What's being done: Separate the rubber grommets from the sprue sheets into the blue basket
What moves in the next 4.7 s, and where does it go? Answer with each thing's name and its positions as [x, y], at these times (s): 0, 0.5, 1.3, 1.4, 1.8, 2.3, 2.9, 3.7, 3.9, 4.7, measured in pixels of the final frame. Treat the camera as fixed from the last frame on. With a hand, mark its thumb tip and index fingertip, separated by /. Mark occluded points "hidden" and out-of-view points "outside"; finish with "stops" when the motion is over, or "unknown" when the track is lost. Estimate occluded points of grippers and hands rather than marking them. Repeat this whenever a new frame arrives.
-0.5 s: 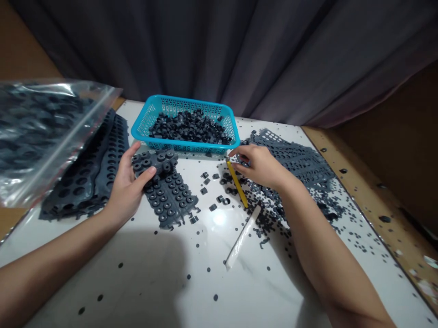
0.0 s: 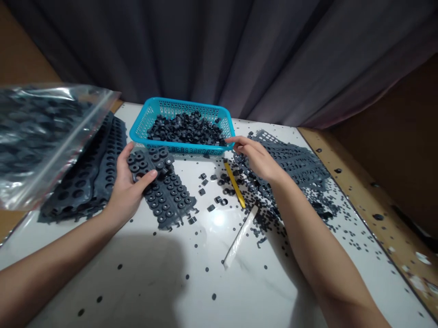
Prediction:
black rubber sprue sheet with grommets: [162, 187] [161, 189] [165, 166] [166, 161] [169, 178] [148, 213] [116, 210] [140, 206] stops
right hand: [239, 147]/[225, 143] [223, 169]/[209, 156] [209, 102]/[206, 99] [221, 85]/[214, 82] [184, 158]/[210, 159] [150, 162]/[187, 181] [225, 94]/[220, 127] [145, 188]/[165, 184] [146, 177]/[172, 187] [214, 125]/[212, 128]

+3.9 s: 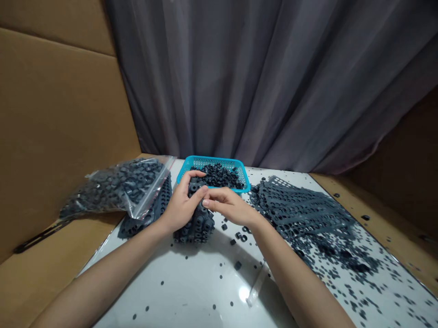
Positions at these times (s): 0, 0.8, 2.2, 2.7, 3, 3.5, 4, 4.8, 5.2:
black rubber sprue sheet with grommets: [196, 217] [194, 218] [195, 221] [188, 234] [192, 216] [189, 221] [183, 218] [192, 202] [199, 207]
left hand: [205, 186]/[203, 176] [194, 176]/[190, 170] [205, 190]/[201, 174] [212, 201]/[209, 179] [205, 194]/[196, 177] [203, 190]/[191, 181] [193, 179]/[185, 171] [194, 181]/[183, 158] [201, 189]/[191, 161]
right hand: [202, 202]/[211, 210] [232, 175]/[232, 176] [211, 207]/[225, 206] [212, 204]/[226, 214] [213, 194]/[221, 206] [211, 190]/[220, 203] [234, 173]/[230, 196] [231, 206]/[235, 205] [210, 199]/[216, 194]

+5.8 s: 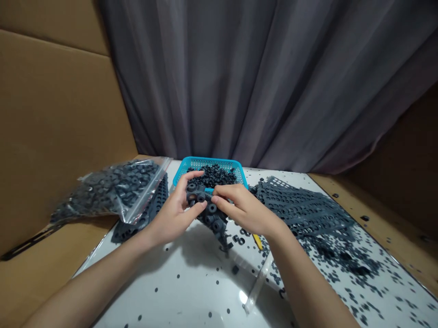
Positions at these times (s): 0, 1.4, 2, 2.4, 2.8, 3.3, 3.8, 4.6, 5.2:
black rubber sprue sheet with grommets: [209, 214] [187, 221] [187, 214] [182, 217] [188, 221] [193, 217] [199, 238] [191, 230] [188, 196]
left hand: [206, 201]/[204, 175] [192, 184]/[187, 183] [190, 184]/[183, 176] [190, 184]/[186, 178] [196, 194]/[195, 187] [208, 217]/[200, 219] [198, 194]/[191, 211] [198, 189]/[198, 194] [191, 184]/[185, 161]
right hand: [213, 198]/[224, 210] [228, 179]/[218, 192] [223, 175]/[215, 189] [218, 189]/[215, 190] [200, 210]/[209, 213] [205, 209]/[219, 222] [213, 191]/[217, 206] [234, 172]/[226, 192] [243, 169]/[224, 190]

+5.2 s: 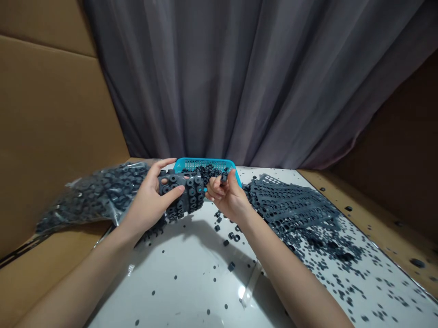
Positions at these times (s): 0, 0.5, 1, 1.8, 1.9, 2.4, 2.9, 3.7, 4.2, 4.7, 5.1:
black rubber sprue sheet with grommets: [182, 196] [183, 205] [191, 212] [192, 218] [190, 224] [186, 225] [185, 207] [189, 201] [190, 204] [188, 217] [180, 235]
small black rubber grommet: hidden hidden hidden hidden hidden hidden [222, 174] [228, 167] hidden hidden hidden
left hand: [184, 184]/[178, 162] [189, 188]/[184, 166] [194, 194]/[189, 169] [192, 196]/[190, 189] [191, 194]/[188, 189] [187, 186]/[181, 183] [176, 175]/[168, 162] [186, 185]/[179, 170] [194, 194]/[188, 176] [201, 204]/[198, 186] [198, 199]/[196, 189]
right hand: [234, 167]/[217, 188] [225, 207]/[233, 207] [220, 181]/[217, 170] [201, 194]/[213, 206] [203, 191]/[210, 202] [212, 177]/[216, 193] [228, 167]/[217, 181] [235, 160]/[213, 163] [207, 186]/[209, 184] [195, 211]/[209, 214] [197, 206]/[214, 217]

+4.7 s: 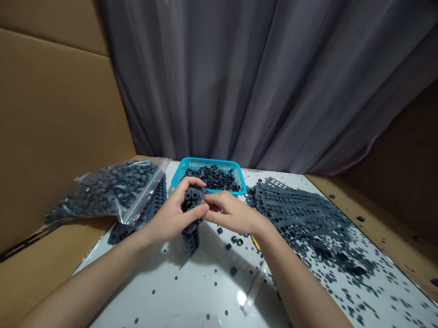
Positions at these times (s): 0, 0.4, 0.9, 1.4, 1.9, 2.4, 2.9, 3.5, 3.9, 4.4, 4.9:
black rubber sprue sheet with grommets: [192, 219] [184, 237] [190, 230] [181, 209] [187, 188] [189, 192] [193, 206] [197, 214] [197, 216] [199, 204] [199, 202]
left hand: [205, 206]/[203, 188] [203, 201]/[201, 191] [198, 191]/[191, 184] [183, 176]/[179, 170] [190, 184]/[182, 165] [191, 187]/[183, 166] [195, 195]/[190, 173] [209, 214]/[210, 197] [199, 192]/[190, 192] [198, 187]/[191, 179] [200, 195]/[198, 184]
right hand: [200, 213]/[214, 217] [202, 208]/[219, 220] [211, 188]/[214, 200] [232, 167]/[226, 187] [229, 172]/[217, 174] [230, 173]/[209, 179] [220, 197]/[221, 191] [211, 213]/[223, 220] [211, 190]/[217, 201] [238, 168]/[233, 180] [213, 196]/[220, 194]

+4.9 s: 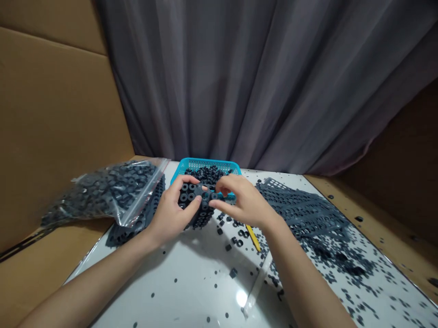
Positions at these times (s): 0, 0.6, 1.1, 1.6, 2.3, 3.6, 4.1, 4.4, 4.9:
black rubber sprue sheet with grommets: [198, 203] [189, 223] [188, 227] [197, 236] [191, 191] [194, 209] [189, 226] [188, 227] [187, 210]
left hand: [200, 195]/[198, 185] [201, 194]/[194, 187] [202, 193]/[196, 184] [198, 192]/[194, 185] [194, 186]/[182, 168] [202, 201]/[195, 176] [203, 204]/[209, 193] [200, 194]/[198, 193] [189, 181]/[184, 179]
right hand: [214, 197]/[220, 195] [205, 202]/[218, 198] [204, 203]/[212, 210] [209, 194]/[214, 205] [240, 173]/[226, 182] [201, 203]/[208, 202] [203, 209]/[212, 211] [203, 204]/[211, 215] [230, 175]/[227, 186]

